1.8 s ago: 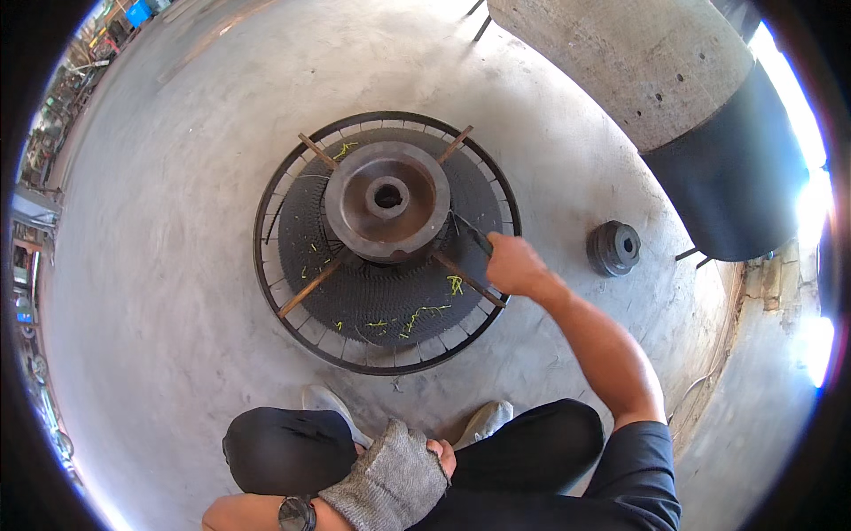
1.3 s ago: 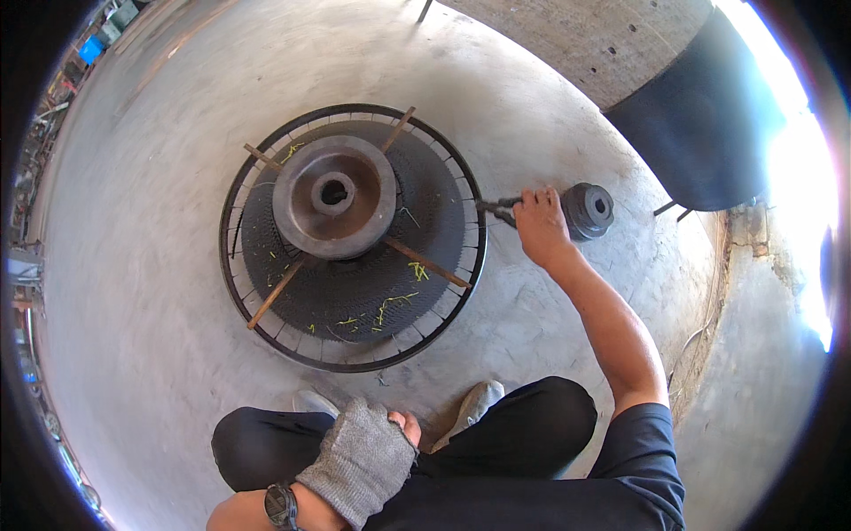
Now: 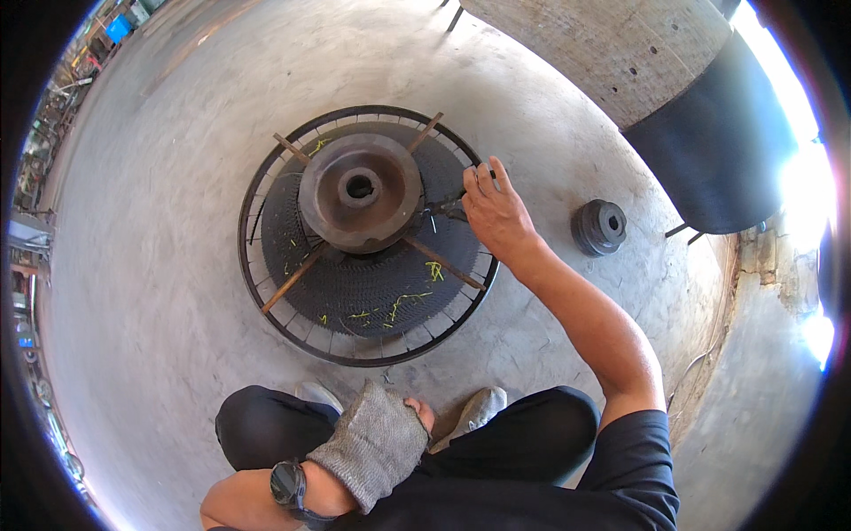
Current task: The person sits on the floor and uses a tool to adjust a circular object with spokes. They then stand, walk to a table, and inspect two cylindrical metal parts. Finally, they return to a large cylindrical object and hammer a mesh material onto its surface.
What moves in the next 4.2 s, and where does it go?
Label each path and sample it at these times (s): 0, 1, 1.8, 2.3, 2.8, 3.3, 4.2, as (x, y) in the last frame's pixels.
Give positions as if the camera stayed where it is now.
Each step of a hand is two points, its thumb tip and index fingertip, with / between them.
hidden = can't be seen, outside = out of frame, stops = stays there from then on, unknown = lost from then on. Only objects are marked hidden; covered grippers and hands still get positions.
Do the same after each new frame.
dark metal pliers: (449, 208) (621, 355) (574, 256) (509, 212) (499, 339) (558, 237) (454, 263)
thin silver tie wire: (431, 219) (618, 333) hidden hidden hidden hidden hidden
left hand: (417, 436)/(414, 410) (368, 434)/(381, 402) (389, 440)/(385, 418) (401, 453)/(385, 429) (402, 434)/(393, 409) (401, 442)/(396, 417) (400, 444)/(395, 414)
right hand: (475, 207)/(475, 192) (610, 373)/(610, 371) (562, 270)/(559, 261) (499, 225)/(507, 226) (494, 353)/(501, 355) (570, 261)/(563, 246) (477, 271)/(476, 261)

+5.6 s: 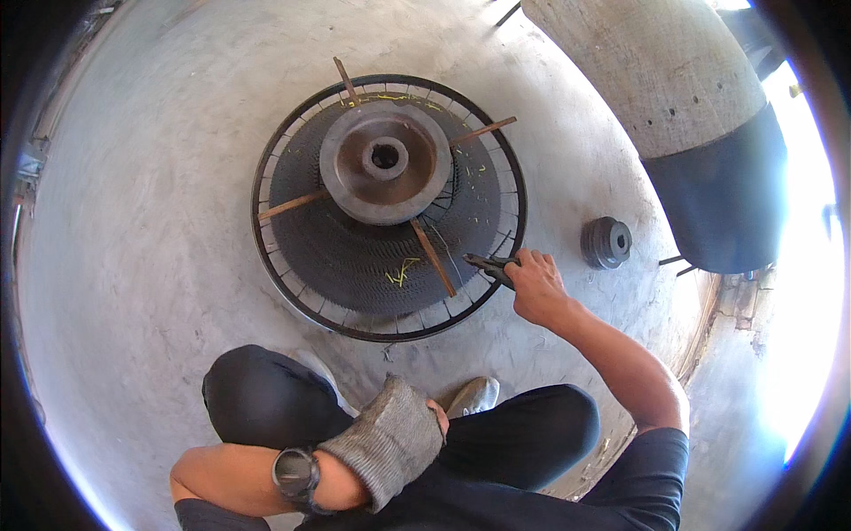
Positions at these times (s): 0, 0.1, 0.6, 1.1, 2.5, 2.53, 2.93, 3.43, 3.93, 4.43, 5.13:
dark metal pliers: (492, 267) (484, 270) (491, 285) (469, 294) (506, 212) (513, 213) (619, 398) hidden hidden hidden hidden
spoked wheel reel with wire coil and weight: (388, 207) (388, 207) (388, 207) (392, 206) (378, 205) (378, 206) (392, 203) (398, 203) (402, 204) (403, 199) (393, 194)
thin silver tie wire: (445, 250) (445, 250) (445, 250) (445, 250) (434, 204) (441, 202) (650, 333) hidden hidden hidden hidden
left hand: (420, 438)/(420, 419) (416, 435)/(415, 421) (437, 362)/(441, 349) (433, 318)/(438, 301) (446, 316)/(457, 301) (448, 315)/(457, 301) (445, 304)/(448, 294) (439, 304)/(445, 289) (439, 303)/(441, 290) (441, 305)/(448, 292) (450, 310)/(454, 295)
right hand: (518, 290)/(509, 279) (509, 289)/(505, 278) (524, 309)/(520, 298) (502, 319)/(500, 310) (533, 244)/(525, 231) (545, 248)/(538, 236) (610, 416)/(617, 402) (505, 449)/(502, 445) (504, 344)/(501, 339) (481, 320)/(474, 320) (477, 307)/(472, 311)

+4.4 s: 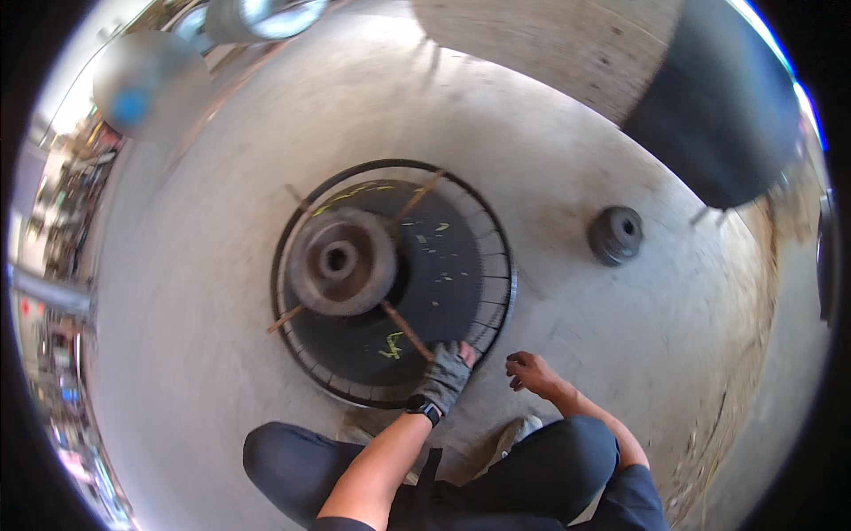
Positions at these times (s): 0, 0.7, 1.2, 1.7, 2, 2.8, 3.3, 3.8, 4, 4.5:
serrated wire strip: hidden hidden hidden hidden hidden hidden (518, 310) (559, 278) (547, 308) (590, 249)
left hand: (462, 364)/(466, 349) (470, 365)/(471, 351) (472, 351)/(468, 339) (451, 346)/(452, 333) (445, 348)/(448, 334) (442, 364)/(450, 348) (487, 351)/(495, 334) (553, 309)/(544, 283) (528, 353)/(517, 312) (505, 326)/(508, 310)
right hand: (507, 365)/(504, 366) (497, 355)/(496, 359) (496, 341)/(495, 345) (479, 328)/(478, 336) (510, 307)/(512, 306) (607, 226)/(634, 221) (483, 385)/(475, 373) (524, 325)/(515, 330) (554, 293)/(546, 303) (606, 223)/(602, 234)

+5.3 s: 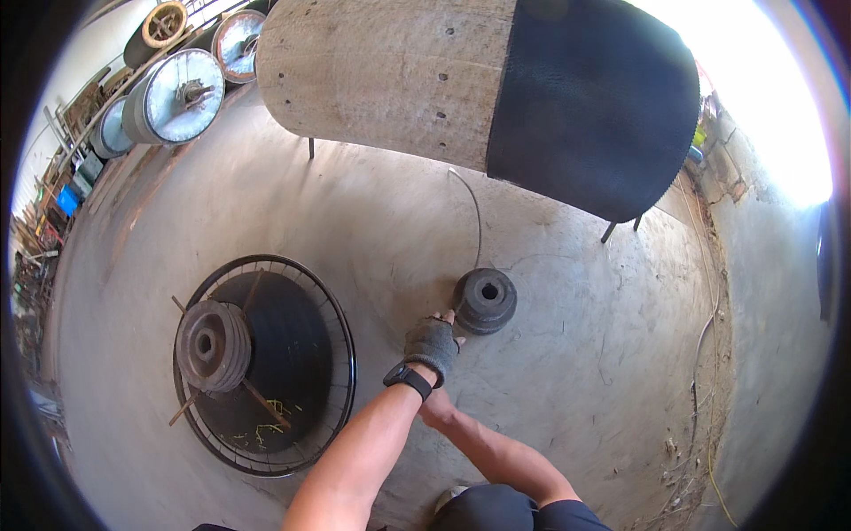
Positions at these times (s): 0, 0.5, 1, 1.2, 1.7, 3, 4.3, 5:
dark metal pliers: (524, 486) (524, 486) (524, 486) (524, 486) (524, 486) hidden hidden (818, 316)
serrated wire strip: (477, 246) (434, 314) (439, 300) (450, 297) (463, 289) (451, 301) hidden hidden
left hand: (456, 338)/(449, 319) (370, 440)/(357, 410) (359, 408)/(355, 409) (371, 393)/(370, 388) (405, 369)/(408, 352) (413, 355)/(412, 315) (307, 467)/(306, 461) (728, 259)/(716, 255)
right hand: (402, 381)/(401, 376) (439, 298)/(438, 310) (470, 252)/(470, 261) (486, 244)/(486, 250) (541, 433)/(542, 427) (518, 518)/(528, 515) unknown

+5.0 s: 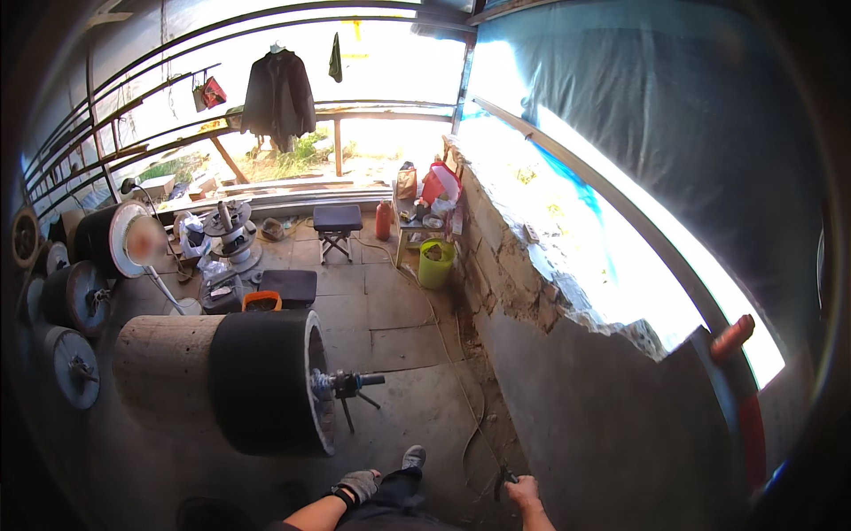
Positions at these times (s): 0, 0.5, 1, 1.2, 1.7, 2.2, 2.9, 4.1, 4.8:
dark metal pliers: (504, 481) (507, 345) (500, 246) (463, 223) (357, 191) (297, 204) (273, 236) hidden hidden
steel thermos flask: hidden hidden (226, 214) (226, 214) (226, 214) (226, 214) (226, 214) (224, 218) (248, 197)
left hand: (378, 483)/(381, 473) (454, 361)/(453, 359) (409, 315)/(405, 315) (398, 287)/(392, 288) (360, 201)/(353, 212) (305, 205)/(299, 216) (281, 255)/(284, 257) (273, 290)/(270, 299) (248, 228)/(234, 228)
right hand: (507, 486)/(512, 489) (528, 425)/(535, 431) (503, 251)/(511, 251) (466, 227)/(472, 228) (365, 192)/(357, 186) (302, 196)/(294, 198) (243, 218)/(237, 213) (229, 223)/(225, 218) (254, 202)/(248, 195)

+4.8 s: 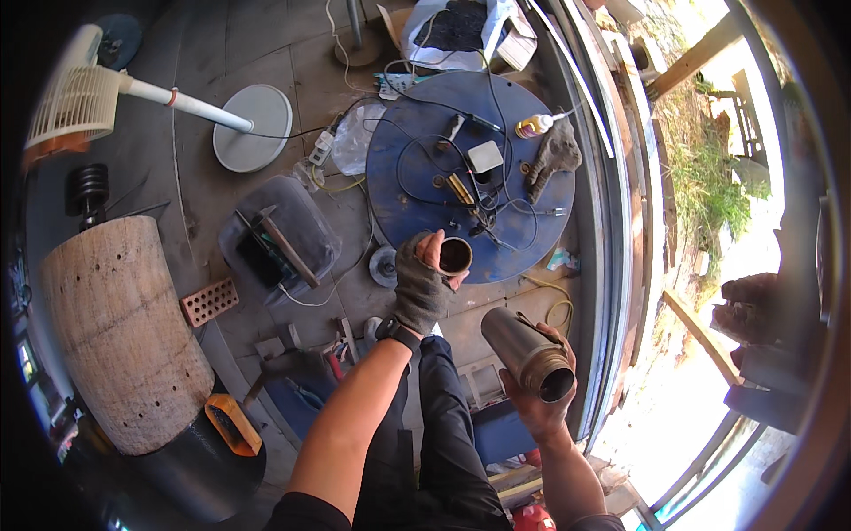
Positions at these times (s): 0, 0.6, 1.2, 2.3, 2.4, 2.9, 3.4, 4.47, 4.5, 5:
steel thermos flask: (527, 353) (540, 440) outside outside outside outside outside (652, 507) (654, 506) (671, 517)
steel thermos cup: (452, 256) (462, 453) outside outside outside hidden hidden hidden hidden outside
left hand: (462, 274)/(442, 234) (465, 421)/(440, 377) outside outside outside outside outside outside outside (602, 523)/(653, 500)
right hand: (501, 374)/(550, 329) (506, 435)/(565, 387) (547, 523)/(611, 511) outside outside outside/(546, 523) outside/(542, 513) (592, 503)/(665, 461) (594, 503)/(666, 461) (627, 504)/(698, 470)

